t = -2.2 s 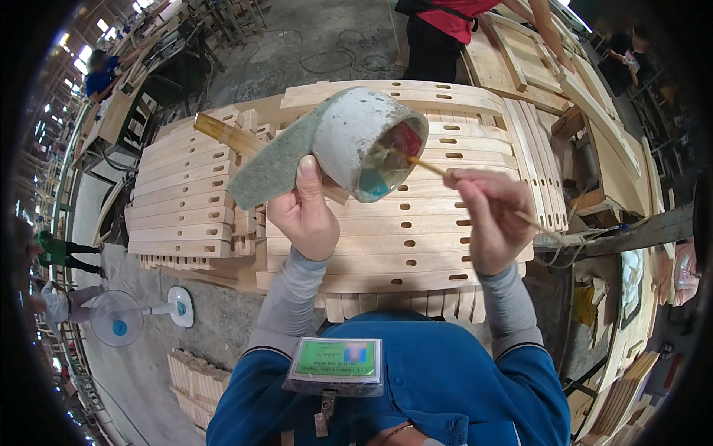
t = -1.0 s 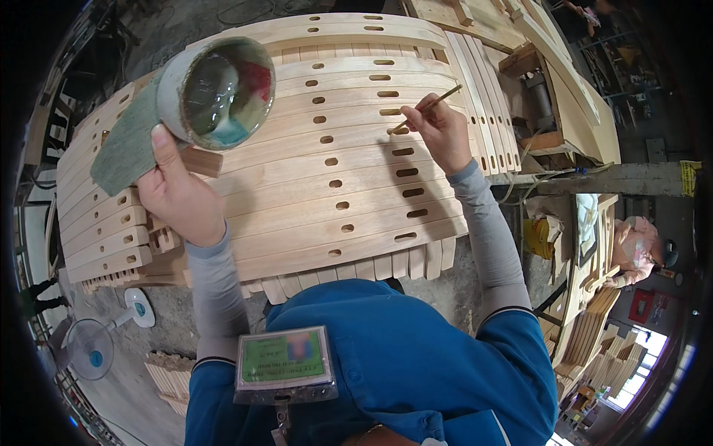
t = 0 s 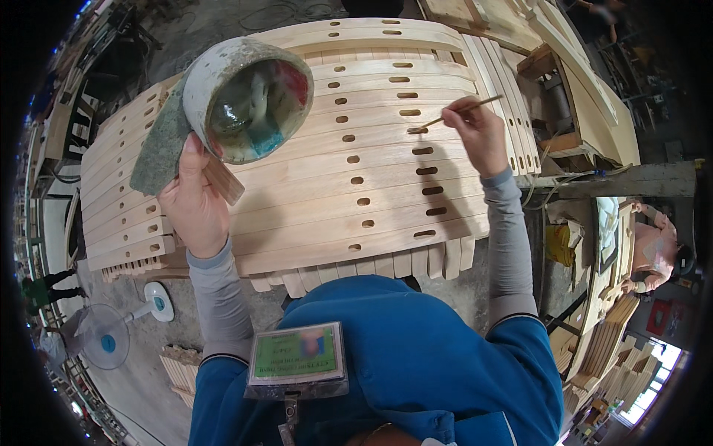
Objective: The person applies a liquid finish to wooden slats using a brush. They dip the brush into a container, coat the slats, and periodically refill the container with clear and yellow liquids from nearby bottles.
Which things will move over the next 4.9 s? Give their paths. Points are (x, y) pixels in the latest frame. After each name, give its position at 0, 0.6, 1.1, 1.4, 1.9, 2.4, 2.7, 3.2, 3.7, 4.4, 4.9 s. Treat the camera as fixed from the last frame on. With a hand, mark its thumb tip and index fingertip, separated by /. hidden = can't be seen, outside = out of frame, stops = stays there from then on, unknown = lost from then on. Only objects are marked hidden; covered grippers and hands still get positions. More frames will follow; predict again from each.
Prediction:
white glue cup with flat green handle: (243, 100) (281, 89) (268, 81) (253, 75) (238, 57) (273, 58) (217, 84) (212, 108) (231, 103) (288, 104) (271, 90)
thin wooden applicator stick: (457, 114) (481, 168) (505, 157) (503, 184) (441, 237) (440, 196) (429, 135) (371, 132) (384, 131) (470, 137) (435, 180)
flat wooden stirring stick with yellow tip: (214, 172) (179, 152) (153, 156) (131, 157) (131, 154) (159, 139) (164, 164) (167, 177) (178, 169) hidden hidden
left hand: (186, 146)/(194, 127) (221, 147)/(221, 130) (196, 158)/(195, 133) (177, 159)/(180, 137) (175, 152)/(176, 131) (198, 137)/(190, 110) (188, 147)/(187, 134) (185, 157)/(185, 150) (198, 151)/(207, 146) (221, 143)/(228, 123) (206, 148)/(211, 132)
right hand: (445, 113)/(449, 109) (434, 152)/(462, 145) (465, 154)/(490, 157) (468, 167)/(500, 167) (431, 234)/(464, 249) (427, 191)/(458, 188) (432, 131)/(440, 132) (354, 137)/(368, 141) (365, 130)/(382, 135) (419, 137)/(429, 136) (444, 203)/(446, 222)

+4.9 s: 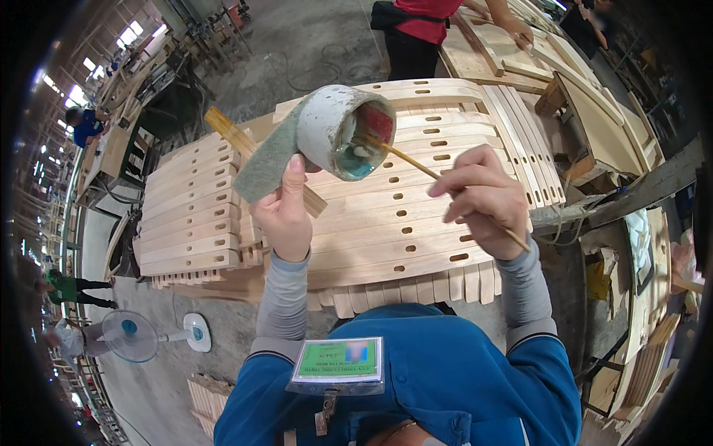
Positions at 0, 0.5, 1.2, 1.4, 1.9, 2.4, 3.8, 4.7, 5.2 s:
white glue cup with flat green handle: (342, 132) (275, 185) (430, 181) (352, 139) (306, 128) (314, 103) (341, 39) (200, 198) (200, 198)
thin wooden applicator stick: (451, 186) (324, 130) (345, 151) (293, 159) (211, 168) (190, 123) (195, 25) (333, 174) (374, 220)
flat wooden stirring stick with yellow tip: hidden hidden (396, 118) (465, 112) (402, 183) (411, 211) (376, 136) (356, 151) (366, 200)
left hand: (296, 165)/(299, 156) (252, 175)/(276, 153) (372, 179)/(390, 156) (306, 170)/(319, 150) (259, 154)/(270, 136) (253, 123)/(259, 105) (276, 43)/(278, 32) (234, 199)/(239, 195) (375, 206)/(386, 221)
right hand: (460, 204)/(461, 214) (406, 180)/(392, 147) (418, 150)/(425, 146) (488, 113)/(470, 108) (396, 178)/(379, 164) (422, 225)/(392, 202) (414, 153)/(401, 143) (428, 159)/(383, 149) (386, 226)/(382, 198)

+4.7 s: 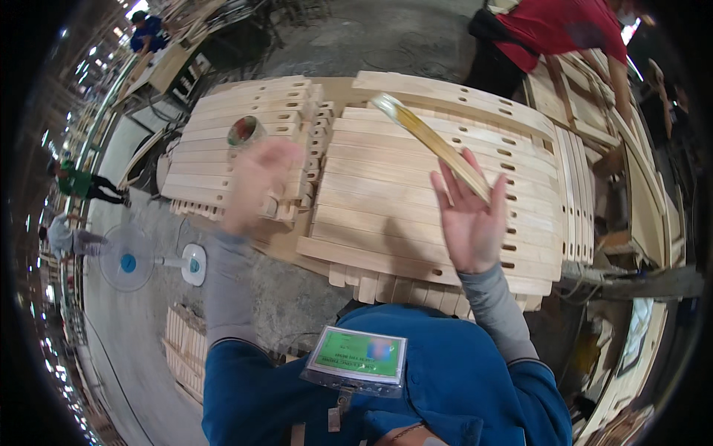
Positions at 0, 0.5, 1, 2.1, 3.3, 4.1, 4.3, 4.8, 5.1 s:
thin wooden applicator stick: (428, 164) (435, 220) (548, 238) (540, 241) (518, 195) (534, 211) (553, 204) (522, 223) (528, 240)
flat wooden stirring stick with yellow tip: (437, 145) (437, 199) (431, 205) (433, 236) (411, 214) (436, 248) (436, 244) (436, 235) (436, 236)
left hand: (288, 152)/(294, 150) (444, 207)/(447, 225) (405, 238)/(409, 212) (394, 244)/(424, 247) (388, 218)/(406, 222) (411, 243)/(427, 251) (410, 240)/(427, 246) (411, 235)/(446, 249) (411, 238)/(439, 243)
right hand: (504, 178)/(463, 153) (441, 229)/(448, 200) (543, 241)/(549, 235) (533, 243)/(548, 243) (505, 195)/(516, 199) (542, 203)/(544, 207) (564, 210)/(567, 201) (528, 232)/(537, 230) (526, 240)/(537, 242)

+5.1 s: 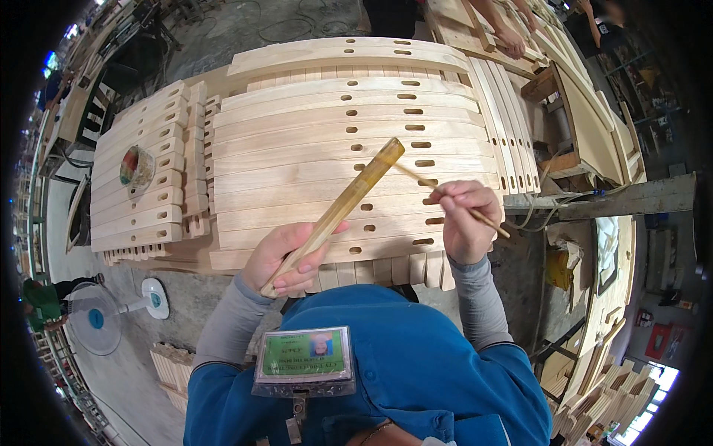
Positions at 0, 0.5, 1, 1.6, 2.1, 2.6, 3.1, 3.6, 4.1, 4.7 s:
thin wooden applicator stick: (450, 197) (435, 204) (492, 157) (477, 156) (464, 139) (530, 152) (517, 145) (504, 138) (496, 172) (482, 218)
flat wooden stirring stick with yellow tip: (334, 216) (333, 207) (313, 198) (289, 194) (280, 194) (184, 210) (201, 214) (227, 171) (203, 158) (235, 255)
batch of four slotted wooden slats: (352, 220) (352, 220) (352, 220) (352, 220) (352, 220) (355, 220) (355, 227) (357, 239) (357, 239) (354, 220)
wide batch of slotted wooden slats: (343, 129) (343, 129) (343, 129) (343, 129) (343, 129) (343, 129) (343, 129) (352, 129) (344, 105) (344, 105)
left hand: (305, 226)/(342, 222) (320, 242)/(320, 202) (305, 239)/(298, 197) (286, 229)/(276, 195) (280, 230)/(268, 196) (209, 224)/(215, 228) (215, 223)/(225, 234) (238, 186)/(245, 204) (218, 170)/(228, 185) (260, 274)/(272, 285)
right hand: (448, 197)/(462, 198) (439, 208)/(452, 208) (500, 153)/(498, 155) (486, 155)/(489, 148) (478, 131)/(474, 131) (528, 170)/(531, 155) (495, 190)/(498, 181) (465, 174)/(483, 141) (466, 157)/(487, 130) (457, 242)/(452, 217)

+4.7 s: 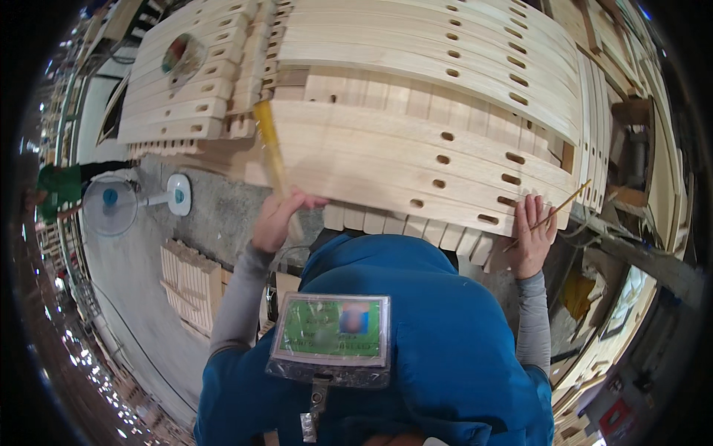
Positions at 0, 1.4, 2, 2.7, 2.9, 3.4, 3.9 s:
white glue cup with flat green handle: (183, 57) (206, 26) outside (531, 362) (536, 397) (499, 441) outside
thin wooden applicator stick: (548, 216) hidden (371, 425) outside outside outside outside
flat wooden stirring stick with yellow tip: (276, 167) (333, 224) (386, 435) outside outside outside outside
batch of four slotted wooden slats: (418, 165) (424, 141) (424, 141) hidden hidden hidden hidden
left hand: (299, 195)/(310, 210) (190, 10)/(195, 1) outside (533, 378)/(530, 380) (540, 405)/(536, 407) (510, 444)/(506, 445) outside
right hand: (514, 229)/(522, 202) (314, 259)/(350, 252) (359, 411)/(379, 424) outside outside outside outside

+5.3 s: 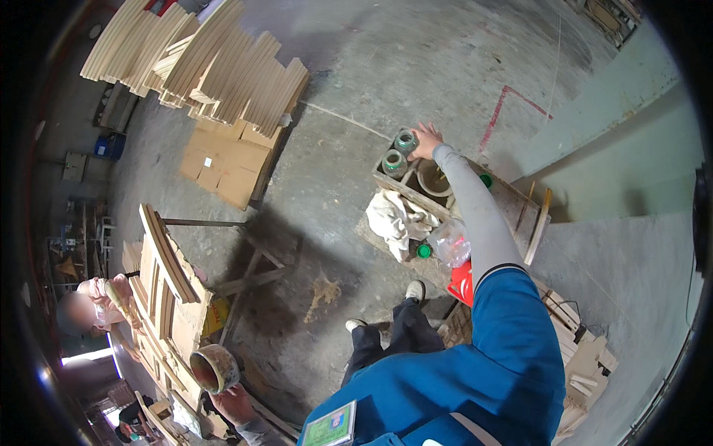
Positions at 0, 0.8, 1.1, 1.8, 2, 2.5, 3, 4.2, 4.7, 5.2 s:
white glue cup with flat green handle: (214, 369) (212, 297) (211, 217) (167, 185) (176, 179) (188, 179) (193, 177) (195, 198) (196, 208) (182, 200)
clear plastic bottle with green neck ring: (405, 143) outside (180, 67) (30, 265) (28, 259) (29, 244) (39, 230) (53, 221) (113, 227) (129, 232)
left hand: (209, 387)/(210, 376) (204, 318)/(206, 302) (190, 242)/(195, 223) (147, 188)/(153, 168) (154, 183)/(160, 163) (163, 184)/(175, 167) (170, 183)/(180, 171) (173, 198)/(182, 203) (162, 210)/(170, 162) (121, 181)/(164, 144)
right hand: (407, 161)/(409, 127) (411, 27)/outside (351, 72)/outside (64, 124)/(35, 148) unknown

